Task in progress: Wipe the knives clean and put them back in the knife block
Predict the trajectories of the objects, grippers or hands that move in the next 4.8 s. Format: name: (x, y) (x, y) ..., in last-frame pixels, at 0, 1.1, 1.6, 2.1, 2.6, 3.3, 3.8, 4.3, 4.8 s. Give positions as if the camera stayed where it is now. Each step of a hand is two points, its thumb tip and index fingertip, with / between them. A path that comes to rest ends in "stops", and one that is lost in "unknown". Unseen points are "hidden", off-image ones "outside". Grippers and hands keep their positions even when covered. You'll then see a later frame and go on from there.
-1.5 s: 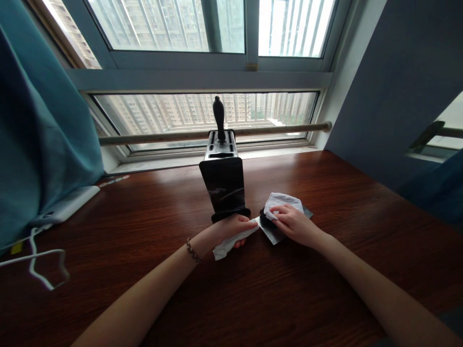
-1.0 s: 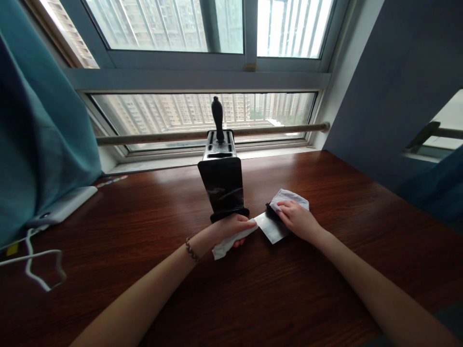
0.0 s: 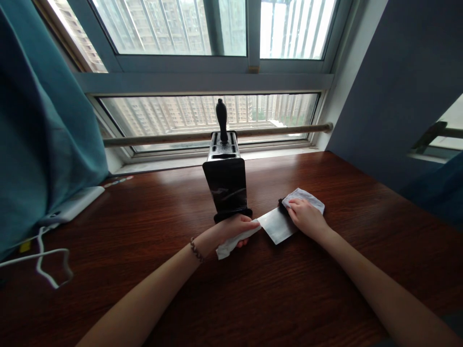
white and black cloth: (302, 202) (302, 201) (301, 201) (299, 201) (293, 198) (283, 206) (285, 203) (313, 199) (279, 204)
right hand: (288, 207)/(287, 208) (289, 207)/(286, 208) (289, 207)/(287, 208) (284, 211)/(281, 209) (287, 209)/(286, 208) (273, 222)/(267, 220) (277, 219)/(270, 216) (298, 205)/(299, 205) (275, 223)/(267, 219)

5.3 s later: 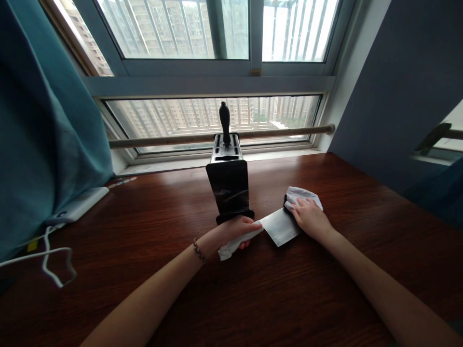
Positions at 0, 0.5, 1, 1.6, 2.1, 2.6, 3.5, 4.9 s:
white and black cloth: (302, 200) (322, 208) (284, 208) (307, 203) (286, 202) (318, 200) (309, 197) (287, 209)
right hand: (291, 210)/(291, 208) (295, 208)/(297, 207) (278, 223)/(272, 224) (289, 211)/(289, 215) (283, 215)/(279, 213) (297, 207)/(296, 206) (301, 206)/(302, 208) (285, 220)/(285, 221)

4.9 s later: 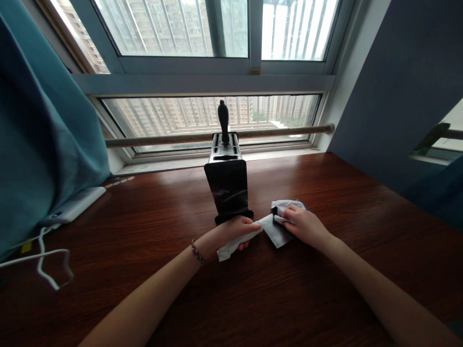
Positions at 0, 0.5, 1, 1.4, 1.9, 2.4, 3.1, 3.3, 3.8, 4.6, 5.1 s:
white and black cloth: (287, 209) (324, 207) (320, 206) (299, 209) (304, 207) (309, 204) (316, 201) (316, 201) (306, 203) (300, 207) (314, 203)
right hand: (284, 221)/(285, 222) (309, 206)/(312, 211) (307, 209)/(308, 210) (295, 216)/(300, 221) (300, 213)/(306, 218) (306, 209)/(311, 213) (313, 204)/(316, 209) (313, 203)/(317, 209) (302, 208)/(307, 212) (296, 210)/(303, 214) (310, 205)/(314, 209)

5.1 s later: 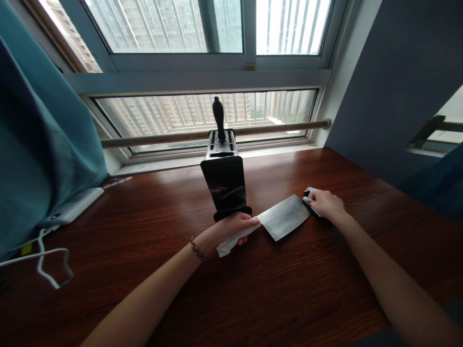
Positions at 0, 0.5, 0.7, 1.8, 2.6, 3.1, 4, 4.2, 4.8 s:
white and black cloth: (311, 198) (302, 200) (304, 199) (299, 201) (305, 198) stops
right hand: (307, 200)/(311, 204) (299, 203)/(306, 206) (300, 203)/(306, 206) (295, 205)/(304, 208) (302, 202)/(308, 205) (302, 202)/(308, 205) (304, 204)/(309, 208) (305, 203)/(309, 207) (309, 202)/(310, 205)

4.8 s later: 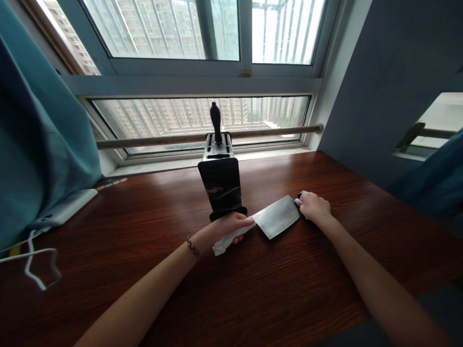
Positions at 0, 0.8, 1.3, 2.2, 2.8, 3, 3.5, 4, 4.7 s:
white and black cloth: (301, 200) (272, 206) (283, 199) (272, 205) (281, 198) (275, 201) (280, 197) (304, 194) (300, 201)
right hand: (301, 202)/(303, 205) (270, 216)/(270, 216) (277, 207)/(275, 209) (271, 216)/(266, 216) (278, 206)/(277, 208) (273, 213)/(269, 212) (279, 206)/(276, 206) (306, 199)/(301, 198) (297, 209)/(299, 209)

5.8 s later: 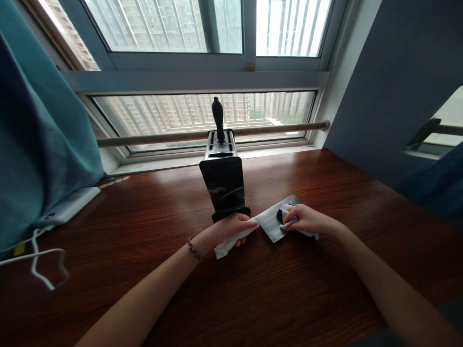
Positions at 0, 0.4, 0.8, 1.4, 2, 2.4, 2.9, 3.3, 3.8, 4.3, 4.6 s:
white and black cloth: (289, 217) (292, 213) (306, 203) (312, 203) (305, 200) (303, 197) (303, 197) (301, 201) (288, 213) (304, 205) (308, 204)
right hand: (286, 229)/(288, 231) (289, 223)/(291, 226) (302, 211)/(302, 211) (308, 207)/(310, 206) (300, 205)/(302, 206) (299, 201)/(298, 202) (299, 202)/(301, 205) (297, 207)/(300, 210) (284, 222)/(286, 225) (301, 212)/(301, 213) (305, 209)/(306, 209)

